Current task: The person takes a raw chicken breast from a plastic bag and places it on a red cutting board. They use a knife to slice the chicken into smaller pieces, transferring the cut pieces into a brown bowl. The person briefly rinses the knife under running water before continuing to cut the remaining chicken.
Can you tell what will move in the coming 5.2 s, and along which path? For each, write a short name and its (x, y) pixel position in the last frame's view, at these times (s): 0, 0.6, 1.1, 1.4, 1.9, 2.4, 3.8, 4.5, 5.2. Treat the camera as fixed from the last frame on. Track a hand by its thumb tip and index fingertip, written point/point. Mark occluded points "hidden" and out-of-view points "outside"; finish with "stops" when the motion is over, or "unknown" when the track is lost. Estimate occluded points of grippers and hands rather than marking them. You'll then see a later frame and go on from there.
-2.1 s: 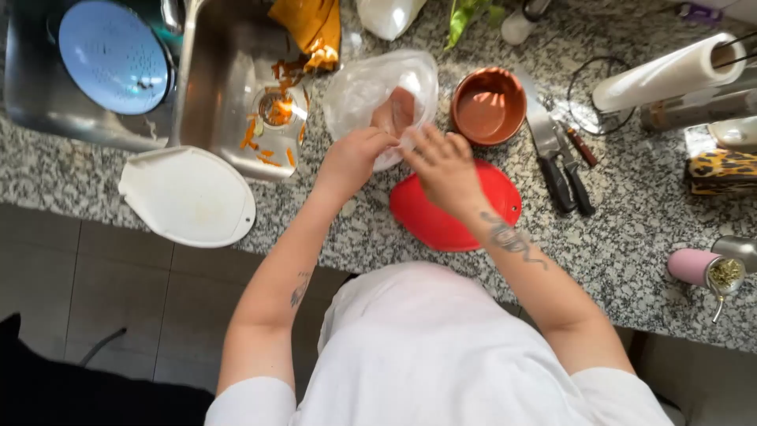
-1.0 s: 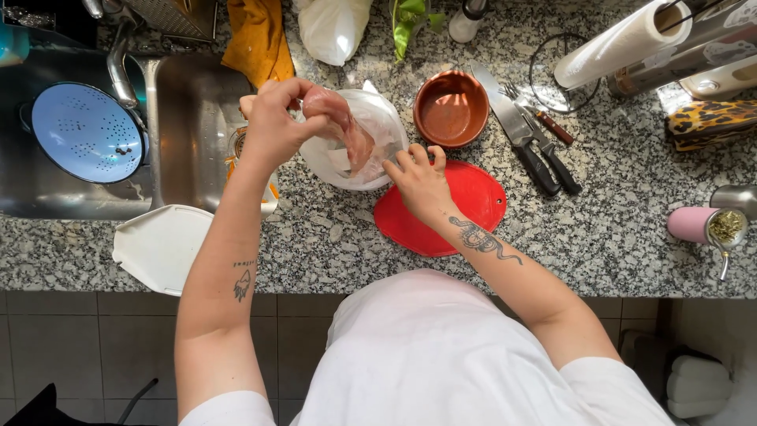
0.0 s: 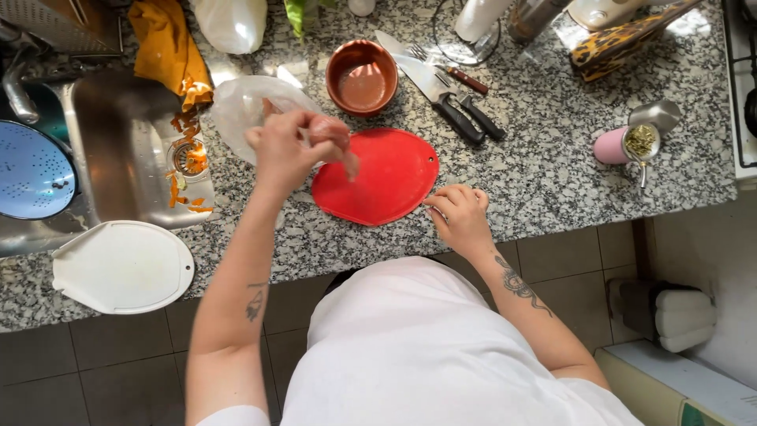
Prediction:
raw chicken breast: (335, 141) (370, 177) (370, 177) (372, 188) (371, 199) (361, 184) (380, 187) (385, 187) (377, 183)
large black-handled knife: (431, 88) (426, 85) (439, 102) (455, 150) (461, 166) (461, 167) (458, 171) (434, 200) (458, 201)
left hand: (331, 147)/(321, 127) (369, 210)/(347, 192) (330, 214)/(313, 195) (367, 180)/(370, 175) (363, 182)/(374, 177) (355, 188)/(352, 177) (367, 192)/(360, 192) (391, 184)/(375, 168) (370, 166)/(366, 168)
right hand: (432, 208)/(427, 205) (458, 132)/(464, 115) (463, 145)/(469, 128) (470, 198)/(483, 187) (469, 213)/(482, 206) (466, 212)/(483, 204) (475, 213)/(483, 206) (451, 246)/(457, 236) (473, 245)/(476, 239)

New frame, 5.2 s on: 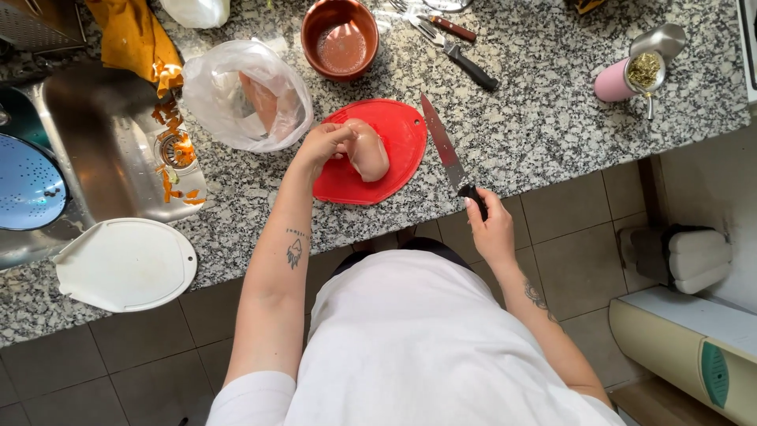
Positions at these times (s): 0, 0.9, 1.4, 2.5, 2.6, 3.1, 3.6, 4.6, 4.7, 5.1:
large black-handled knife: (452, 157) (433, 147) (418, 152) (432, 159) (430, 156) (280, 183) (62, 166) (48, 143) (46, 144) (19, 131)
left hand: (356, 132)/(353, 135) (326, 177)/(335, 172) (378, 158)/(374, 146) (364, 153)/(363, 142) (360, 154)/(359, 139) (65, 184)/(53, 174) outside (34, 151)/(45, 157) (33, 151)/(44, 159) (34, 144)/(74, 153)
right hand: (470, 199)/(474, 193) (451, 186)/(459, 174) (440, 190)/(445, 176) (455, 184)/(449, 182) (450, 189)/(446, 183) (323, 207)/(316, 188) (69, 169)/(82, 170) (44, 154)/(71, 152) (39, 153)/(65, 147) (84, 174)/(61, 148)

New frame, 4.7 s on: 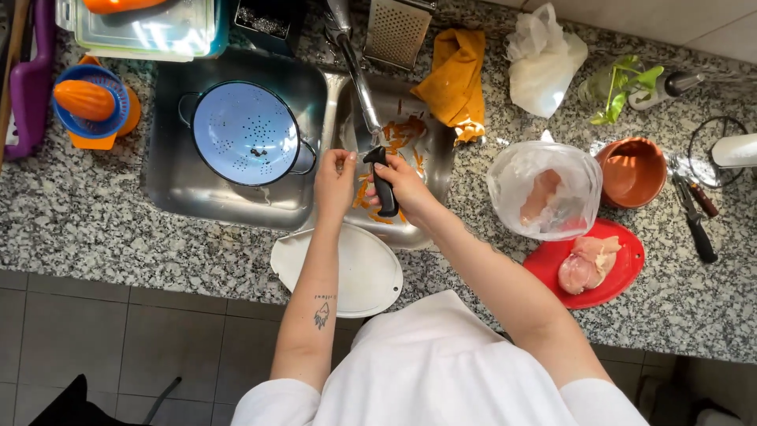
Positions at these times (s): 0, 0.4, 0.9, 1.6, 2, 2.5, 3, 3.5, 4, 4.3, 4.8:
large black-handled knife: (374, 154) (364, 135) (358, 133) (410, 172) (428, 193) (453, 245) (567, 310) (700, 347) (695, 337) (670, 340) (651, 344)
chrome faucet lever: (338, 12) (338, 12) (338, 12) (338, 12) (338, 12) (351, 8) (392, 36) stops
left hand: (352, 152)/(349, 158) (376, 155)/(381, 167) (371, 130)/(372, 145) (369, 120)/(370, 131) (392, 133)/(388, 131) (333, 62)/(358, 12) (397, 214)/(391, 207) (619, 277)/(612, 262) (596, 271)/(593, 262) (581, 265)/(577, 263) (588, 281)/(589, 279)
right hand: (375, 164)/(376, 159) (394, 196)/(395, 168) (409, 178)/(401, 161) (451, 222)/(445, 199) (456, 245)/(458, 225) (478, 281)/(473, 261) (595, 359)/(590, 328) (703, 394)/(707, 379) (705, 390)/(695, 374) (688, 387)/(679, 372) (671, 390)/(664, 375)

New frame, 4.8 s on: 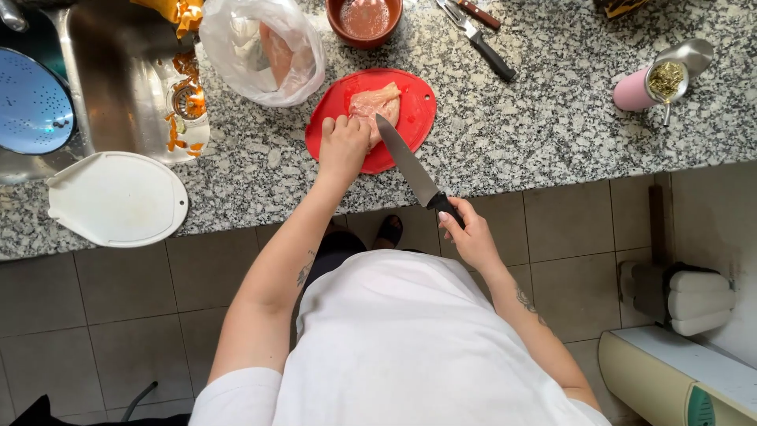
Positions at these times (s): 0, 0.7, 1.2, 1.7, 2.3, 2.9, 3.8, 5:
raw chicken breast: (375, 110) (366, 118) (362, 123) (362, 123) (364, 107) (378, 113) (363, 103) (368, 107)
large black-handled knife: (416, 173) (364, 163) (388, 168) (424, 155) (420, 179) (428, 176) (411, 165) (417, 107)
left hand: (367, 138)/(361, 134) (353, 142)/(348, 146) (194, 117)/(183, 114) (310, 137)/(308, 130) (351, 124)/(342, 116) (360, 97)/(352, 89) (367, 125)/(391, 102) (382, 139)/(370, 127)
right hand: (445, 214)/(445, 203) (396, 202)/(392, 172) (422, 213)/(423, 184) (436, 210)/(448, 187) (428, 232)/(441, 212) (432, 228)/(445, 209) (414, 216)/(434, 197) (471, 127)/(457, 105)

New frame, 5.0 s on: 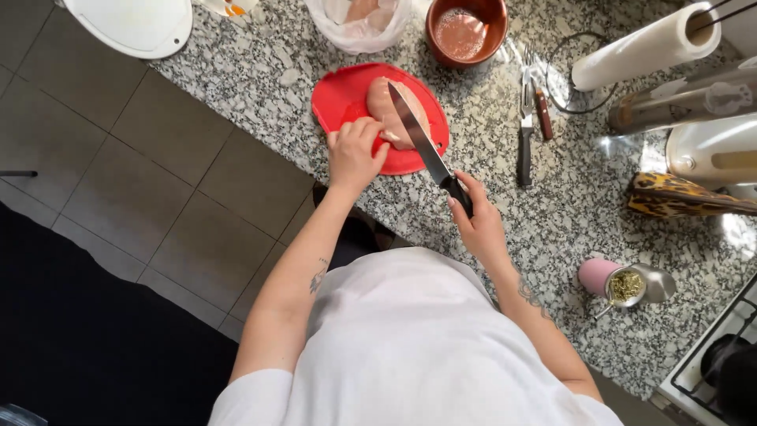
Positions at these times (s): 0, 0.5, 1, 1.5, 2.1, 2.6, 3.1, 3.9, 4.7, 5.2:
large black-handled knife: (427, 148) (430, 157) (412, 158) (414, 149) (392, 143) (401, 154) (402, 158) (376, 119) (399, 152) (396, 146)
left hand: (384, 148)/(382, 129) (389, 150)/(392, 139) (380, 147)/(384, 140) (385, 149)/(387, 135) (377, 150)/(378, 138) (385, 152)/(383, 142) (383, 151)/(381, 143) (373, 150)/(373, 146) (365, 157)/(362, 153) (360, 157)/(358, 152)
right hand: (453, 201)/(458, 175) (456, 207)/(459, 181) (446, 205)/(436, 179) (448, 193)/(440, 168) (423, 186)/(412, 161) (435, 207)/(423, 179) (431, 206)/(420, 178) (406, 175)/(397, 147) (433, 204)/(420, 177) (436, 198)/(417, 171)

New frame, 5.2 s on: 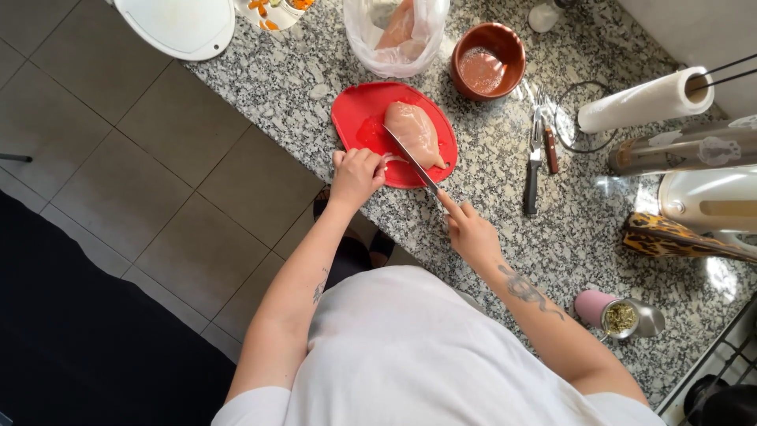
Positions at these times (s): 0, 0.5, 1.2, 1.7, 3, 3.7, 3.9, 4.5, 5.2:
raw chicken breast: (414, 135) (416, 131) (416, 131) (416, 131) (421, 133) (386, 105) (370, 102) (435, 137) (438, 142)
large black-handled knife: (419, 166) (412, 162) (357, 96) (408, 133) (461, 200) (444, 187) (446, 181) (455, 205) (451, 193)
left hand: (380, 173)/(380, 168) (348, 147)/(347, 145) outside outside (418, 128)/(415, 112) (366, 97)/(366, 86) (340, 82)/(338, 76) (417, 129)/(428, 110) (439, 152)/(436, 129)
right hand: (452, 218)/(437, 191) (446, 214)/(431, 188) (363, 154)/(371, 121) (396, 187)/(420, 164) (425, 236)/(447, 232) (420, 229)/(438, 222) (423, 224)/(440, 216) (431, 244)/(443, 243) (426, 237)/(448, 215)

